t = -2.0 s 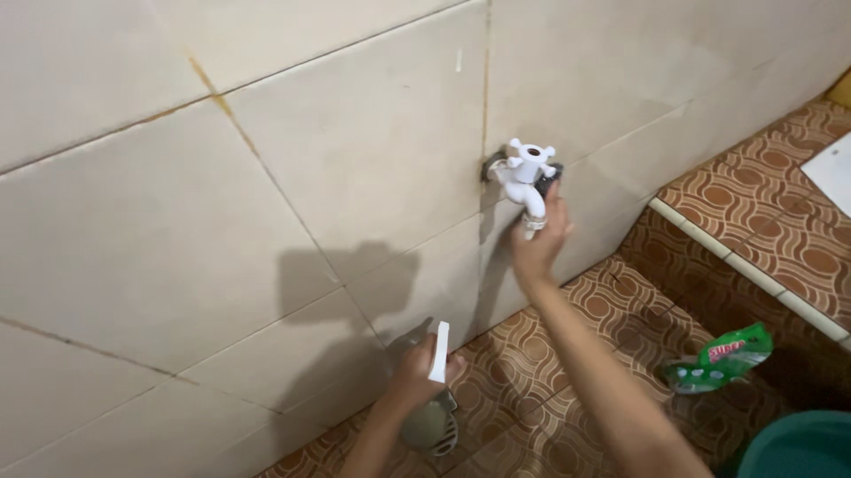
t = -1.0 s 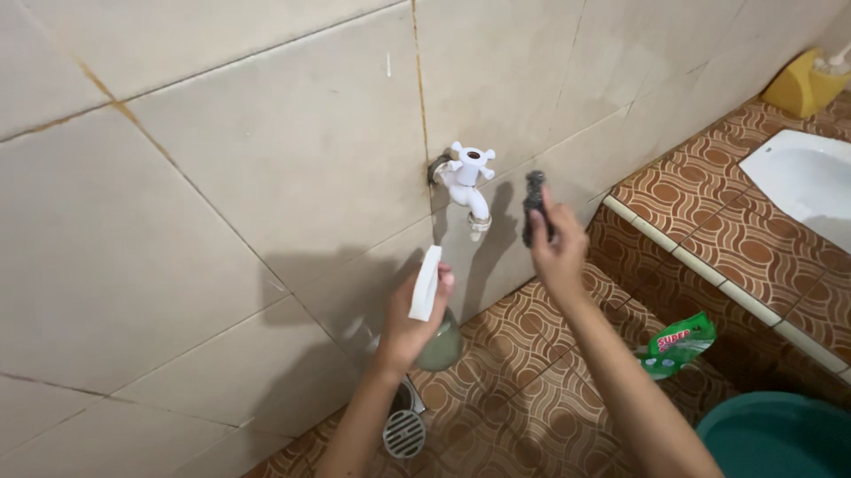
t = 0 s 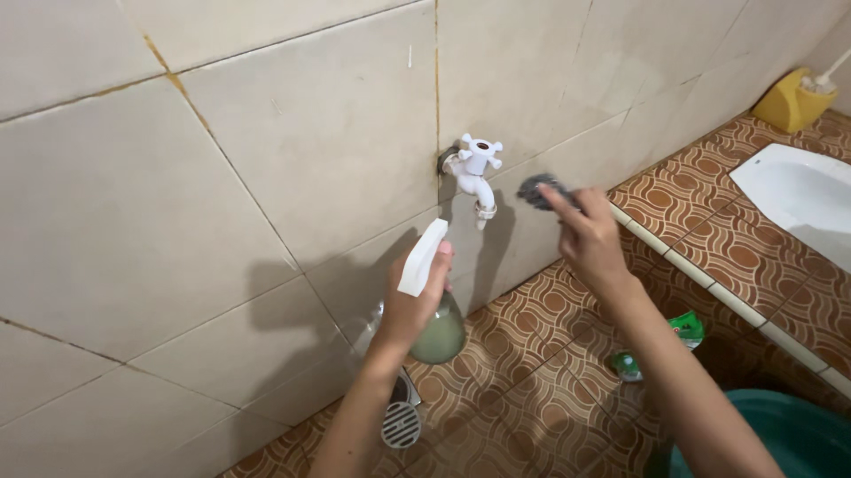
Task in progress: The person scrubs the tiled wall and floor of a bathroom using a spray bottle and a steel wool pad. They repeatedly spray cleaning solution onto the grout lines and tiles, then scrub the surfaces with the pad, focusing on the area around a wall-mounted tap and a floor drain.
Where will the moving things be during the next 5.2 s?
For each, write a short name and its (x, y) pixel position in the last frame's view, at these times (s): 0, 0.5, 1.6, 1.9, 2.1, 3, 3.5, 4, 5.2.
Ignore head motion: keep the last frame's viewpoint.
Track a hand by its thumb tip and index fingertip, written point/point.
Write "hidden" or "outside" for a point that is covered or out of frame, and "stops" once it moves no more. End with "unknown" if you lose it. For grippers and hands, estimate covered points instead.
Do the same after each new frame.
dark steel wool pad: (543, 193) (471, 221) (498, 230) (479, 227) (494, 233) (486, 190) (531, 203) (467, 190) (492, 189)
left hand: (447, 249)/(452, 256) (448, 240)/(451, 237) (446, 236)/(442, 236) (449, 238)/(445, 245) (456, 239)/(452, 247) (455, 237)/(452, 238) (458, 230)/(453, 233) (454, 232)/(448, 235) (443, 228)/(439, 229)
right hand: (556, 212)/(527, 187) (455, 228)/(464, 212) (503, 176)/(478, 197) (516, 181)/(491, 204) (502, 169)/(480, 192) (457, 201)/(495, 180) (501, 217)/(525, 188) (492, 213)/(469, 182) (506, 218)/(477, 192)

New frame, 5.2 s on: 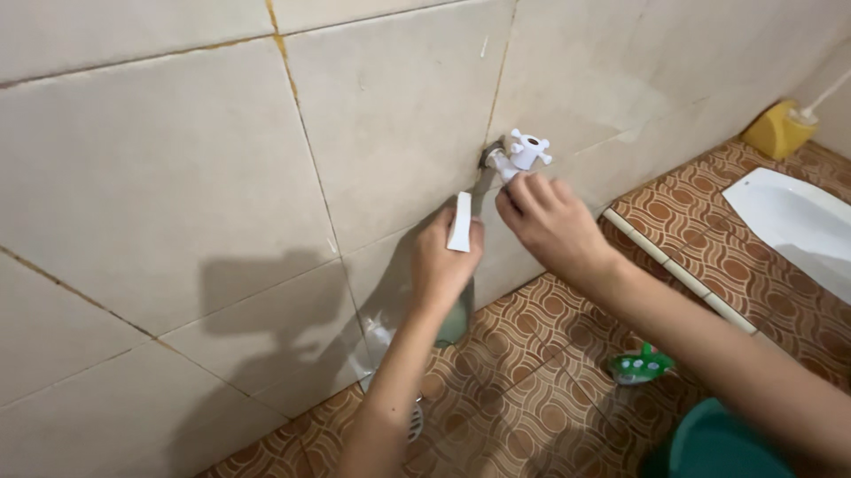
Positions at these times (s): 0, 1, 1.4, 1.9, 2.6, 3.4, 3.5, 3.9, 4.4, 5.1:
spray bottle with white trigger: (455, 283) (470, 286) (481, 283) (505, 310) (621, 309) (625, 326) (624, 327) (624, 329) (590, 330) (616, 336)
dark steel wool pad: (511, 187) (514, 235) (510, 245) (539, 306) (549, 404) (549, 404) (549, 404) (549, 404) (541, 404) (712, 326)
green cleaner refill pouch: (641, 365) (641, 365) (641, 365) (641, 365) (641, 365) (701, 357) (694, 364) (653, 432) stops
left hand: (475, 217)/(467, 219) (495, 223)/(494, 223) (502, 221)/(495, 224) (536, 260)/(527, 260) (661, 280)/(644, 283) (659, 302)/(644, 302) (659, 302)/(645, 302) (660, 303)/(647, 302) (623, 302)/(611, 306) (642, 299)/(633, 301)
right hand: (537, 211)/(512, 184) (529, 201)/(508, 206) (532, 214)/(518, 212) (564, 302)/(558, 296) (828, 260)/(808, 258) (705, 367)/(697, 357) (702, 381)/(697, 370) (663, 431)/(675, 422) (518, 370)/(517, 363) (708, 320)/(717, 308)

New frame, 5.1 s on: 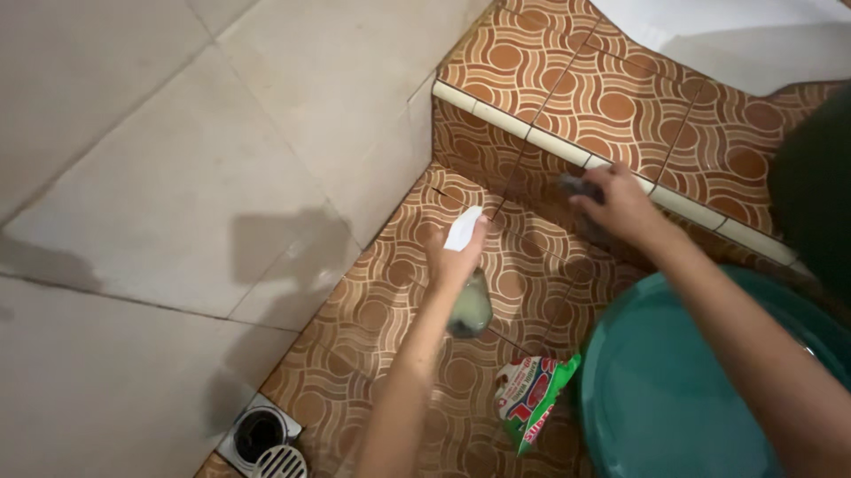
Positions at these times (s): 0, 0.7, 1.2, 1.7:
spray bottle with white trigger: (467, 279) (448, 244) (438, 239) (432, 232)
dark steel wool pad: (584, 199) (568, 205) (546, 193) (467, 163)
left hand: (482, 219)/(477, 220) (445, 182)/(448, 202) (448, 192)/(447, 207) (439, 192)/(439, 195)
right hand: (572, 203)/(580, 182) (577, 207)/(571, 190) (565, 207)/(547, 181) (492, 178)/(483, 166)

